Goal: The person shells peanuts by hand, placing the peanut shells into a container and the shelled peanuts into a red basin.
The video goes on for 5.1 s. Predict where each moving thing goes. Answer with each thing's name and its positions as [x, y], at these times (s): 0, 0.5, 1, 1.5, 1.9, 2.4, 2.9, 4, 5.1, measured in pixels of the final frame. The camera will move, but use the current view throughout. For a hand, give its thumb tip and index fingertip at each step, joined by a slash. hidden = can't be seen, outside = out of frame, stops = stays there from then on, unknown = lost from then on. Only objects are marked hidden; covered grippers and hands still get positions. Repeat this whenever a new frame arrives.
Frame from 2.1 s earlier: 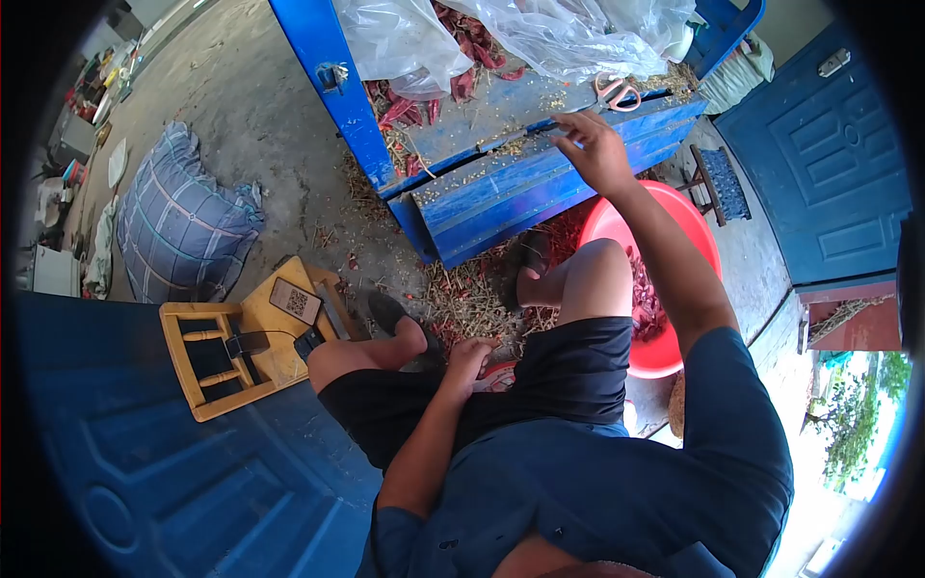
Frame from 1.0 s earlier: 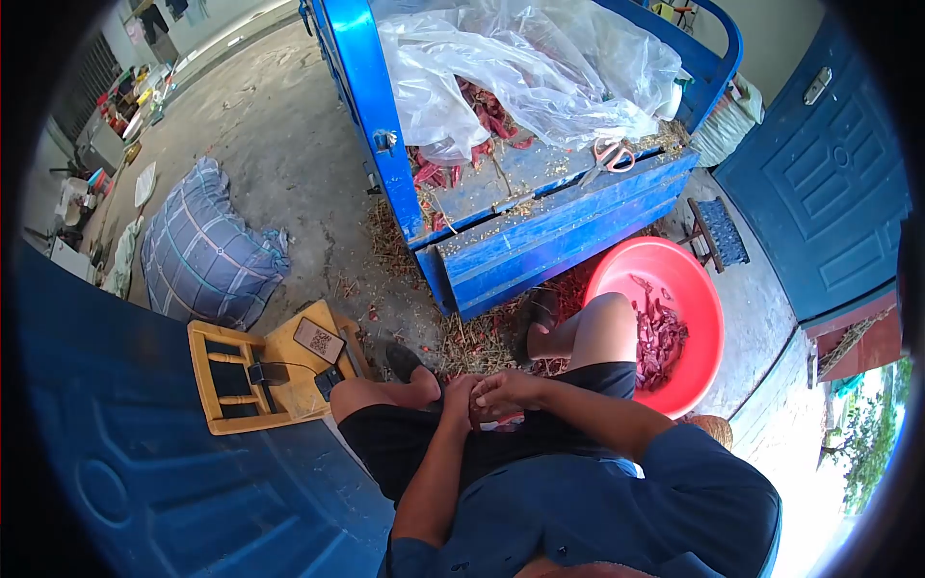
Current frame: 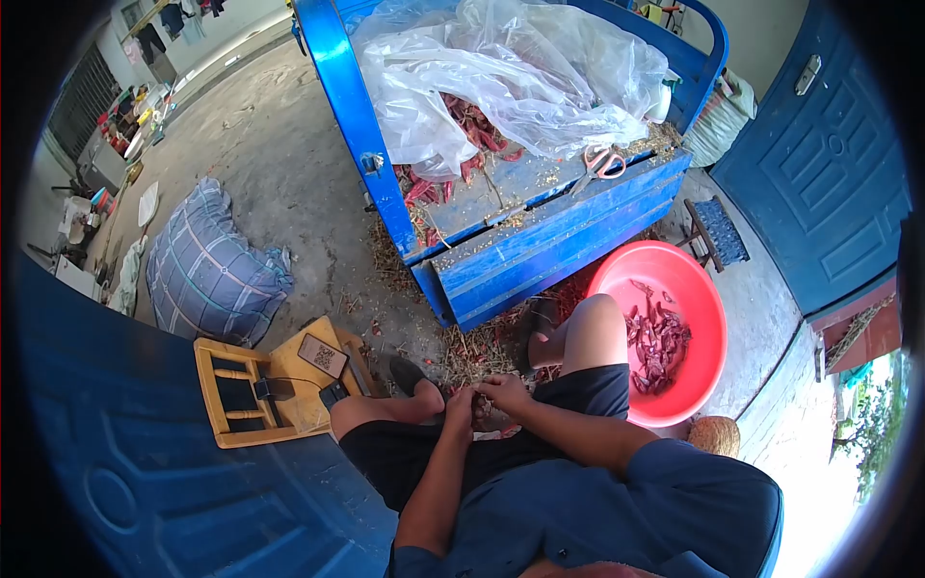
dried red chili pepper: [480, 400] [488, 399] [489, 394] [471, 389] [487, 399] [636, 279] hidden hidden hidden
dried red chili pepper: hidden hidden hidden hidden hidden hidden [423, 188] [495, 166] [467, 405]
left hand: [472, 389]/[479, 391] [483, 386]/[489, 392] [492, 388]/[496, 391] [472, 385]/[475, 386] [487, 392]/[487, 397] [498, 391]/[503, 392] [472, 395]/[478, 391] [480, 392]/[485, 390] [459, 391]/[468, 389]
right hand: [476, 386]/[478, 392] [489, 376]/[486, 383] [500, 373]/[505, 370] [476, 379]/[462, 367] [497, 393]/[490, 385] [660, 302]/[663, 292] [446, 172]/[452, 163] [513, 197]/[509, 192] [469, 402]/[471, 396]

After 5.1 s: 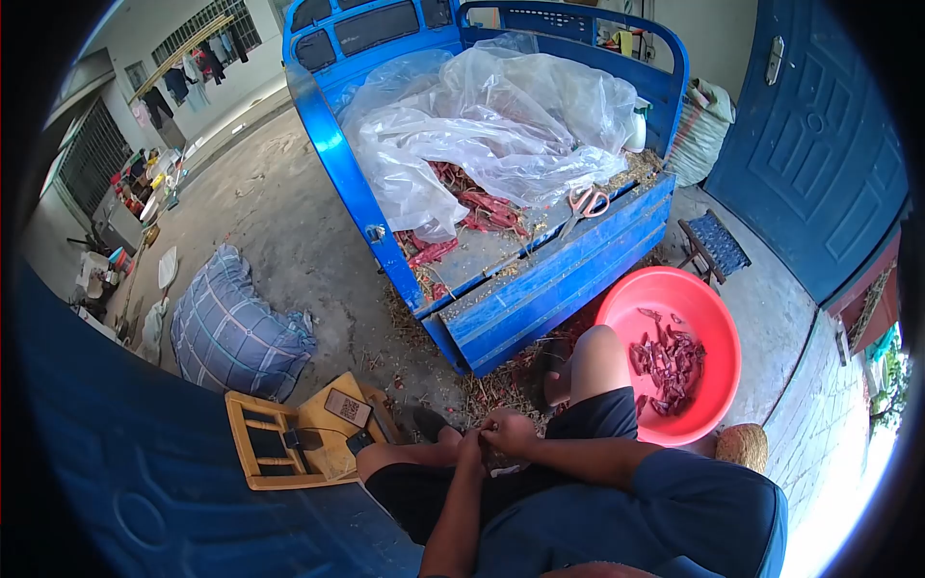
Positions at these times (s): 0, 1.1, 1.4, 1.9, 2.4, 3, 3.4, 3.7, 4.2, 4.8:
dried red chili pepper: [483, 441] [489, 435] [501, 433] [482, 433] [488, 429] [635, 325] hidden hidden hidden hidden
dried red chili pepper: hidden hidden hidden hidden hidden hidden [486, 217] [475, 201] [498, 280] [483, 447]
left hand: [475, 429]/[484, 426] [487, 428]/[495, 427] [498, 430]/[506, 428] [484, 428]/[489, 424] [494, 430]/[495, 428] [506, 428]/[511, 427] [500, 432]/[507, 430] [490, 429]/[495, 429] [496, 431]/[502, 431] [480, 429]/[488, 426]
right hand: [484, 437]/[485, 431] [492, 414]/[490, 422] [505, 416]/[509, 416] [521, 400]/[516, 399] [492, 426]/[489, 417] [662, 320]/[665, 315] [508, 234]/[511, 226] [484, 223]/[490, 214] [515, 270]/[516, 263] [483, 453]/[481, 451]

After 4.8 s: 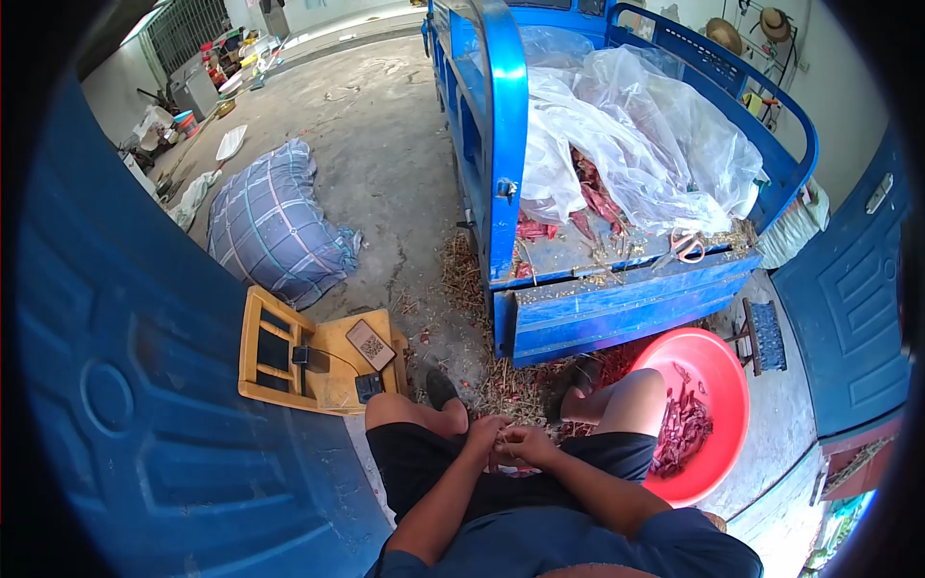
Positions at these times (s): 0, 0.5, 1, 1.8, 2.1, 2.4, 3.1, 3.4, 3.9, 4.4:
dried red chili pepper: [500, 442] [510, 434] [512, 437] [521, 430] [529, 432] [529, 431] [516, 424] [518, 425] [690, 378] hidden
left hand: [502, 421]/[509, 421] [506, 427]/[515, 430] [509, 427]/[515, 432] [521, 418]/[522, 424] [529, 431]/[530, 435] [529, 432]/[530, 433] [507, 423]/[508, 420] [507, 423]/[508, 420] [515, 426]/[517, 422] [503, 424]/[506, 422]
right hand: [498, 448]/[496, 445] [511, 431]/[512, 431] [516, 423]/[510, 427] [527, 408]/[520, 414] [537, 421]/[541, 424] [543, 426]/[547, 422] [565, 404]/[562, 401] [529, 419]/[526, 417] [711, 380]/[710, 380] [570, 216]/[580, 216]

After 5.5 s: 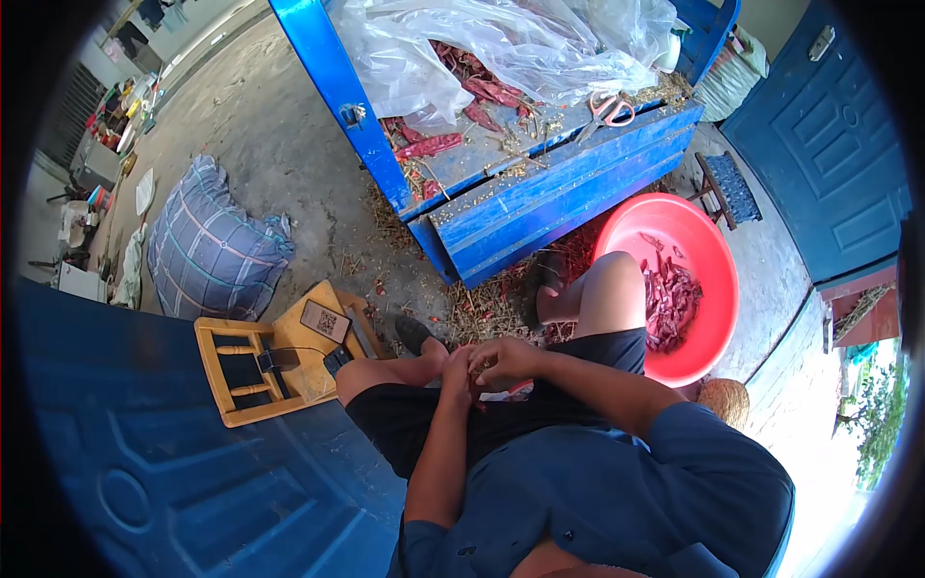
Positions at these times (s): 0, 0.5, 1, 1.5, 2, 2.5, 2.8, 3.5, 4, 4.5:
dried red chili pepper: [474, 381] [479, 365] [482, 357] [488, 360] [490, 354] [466, 346] [470, 343] [659, 253] hidden hidden
dried red chili pepper: hidden hidden hidden hidden hidden hidden hidden [494, 92] [488, 89] [511, 83]
left hand: [473, 351]/[483, 349] [473, 347]/[483, 347] [478, 346]/[486, 349] [485, 348]/[490, 353] [493, 349]/[496, 350] [466, 351]/[471, 346] [469, 348]/[474, 344] [489, 355]/[493, 350] [481, 351]/[485, 348] [484, 348]/[488, 344]
right hand: [482, 382]/[473, 371] [481, 356]/[484, 348] [487, 342]/[482, 341] [489, 336]/[484, 346] [491, 340]/[498, 336] [493, 313]/[486, 308] [490, 342]/[485, 329] [677, 260]/[682, 255] [501, 115]/[502, 101] [519, 100]/[523, 93]

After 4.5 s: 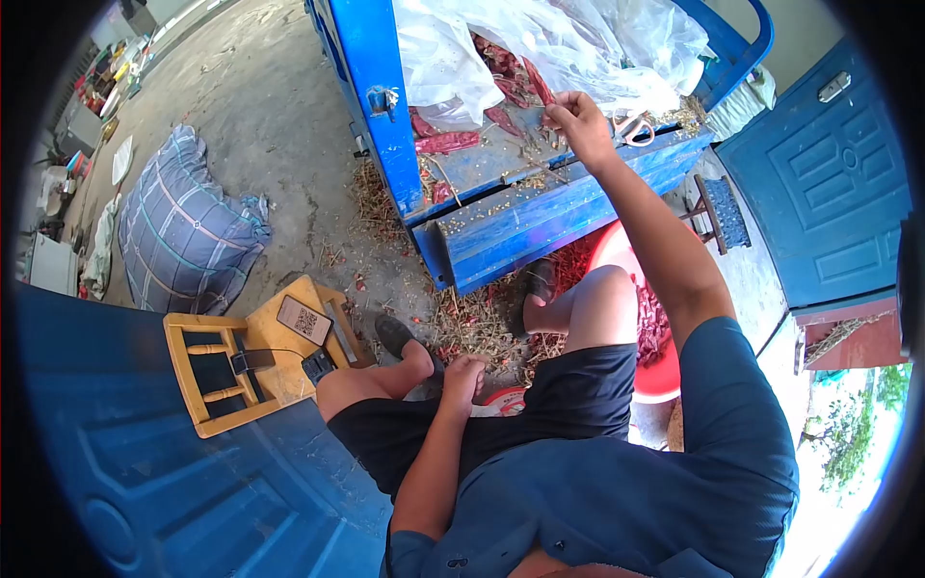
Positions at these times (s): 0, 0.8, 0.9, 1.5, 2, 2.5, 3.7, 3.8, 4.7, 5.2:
dried red chili pepper: [541, 87] [474, 402] [471, 402] [477, 385] [476, 379] [480, 378] [472, 360] [466, 358] [488, 363] [669, 281]
left hand: [481, 365]/[486, 361] [470, 370]/[478, 369] [463, 367]/[471, 365] [469, 364]/[483, 366] [469, 368]/[478, 370] [475, 368]/[485, 368] [474, 366]/[479, 359] [463, 365]/[470, 358] [482, 367]/[484, 363] [498, 366]/[500, 366]
right hand: [554, 108]/[556, 100] [493, 407]/[479, 403] [487, 411]/[476, 406] [483, 383]/[482, 372] [478, 369]/[478, 367] [481, 357]/[480, 360] [481, 361]/[483, 352] [474, 354]/[477, 346] [500, 360]/[500, 352] [682, 274]/[686, 265]

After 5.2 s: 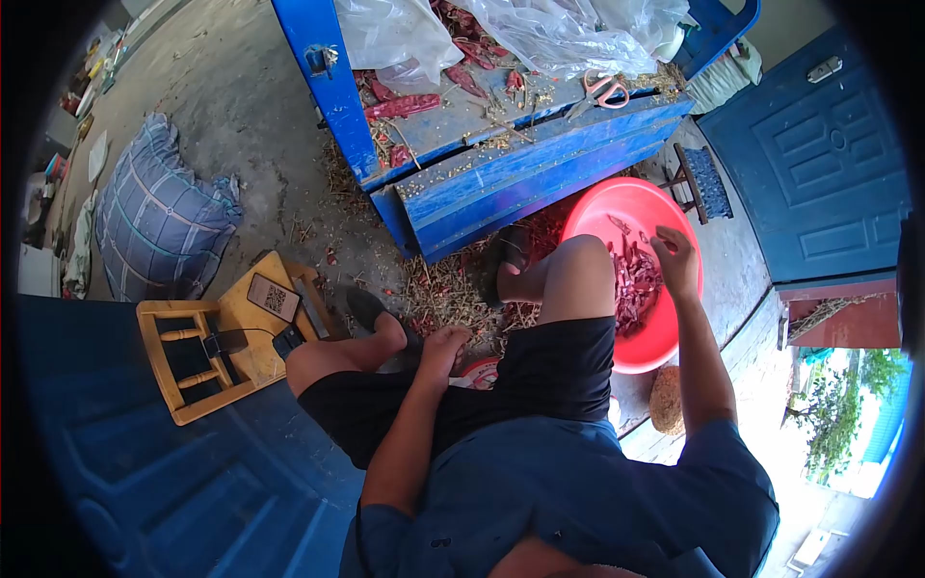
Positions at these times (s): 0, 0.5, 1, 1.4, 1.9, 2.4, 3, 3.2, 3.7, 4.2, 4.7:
dried red chili pepper: [465, 79] [485, 89] [510, 103] [448, 365] [445, 352] [456, 347] [457, 341] [457, 342] [430, 332] [442, 333] [542, 264]
left hand: [466, 335]/[468, 335] [436, 337]/[438, 334] [451, 337]/[456, 335] [446, 339]/[455, 337] [439, 335]/[450, 336] [457, 346]/[464, 346] [458, 337]/[461, 338] [457, 344]/[460, 346] [426, 340]/[432, 332] [446, 339]/[450, 333] [465, 346]/[468, 342]
right hand: [658, 238]/[663, 229] [443, 66]/[453, 59] [519, 88]/[519, 90] [456, 380]/[450, 372] [445, 351]/[455, 342] [460, 333]/[463, 342] [462, 326]/[468, 320] [465, 334]/[464, 323] [481, 304]/[469, 288] [457, 336]/[453, 321] [572, 266]/[576, 253]

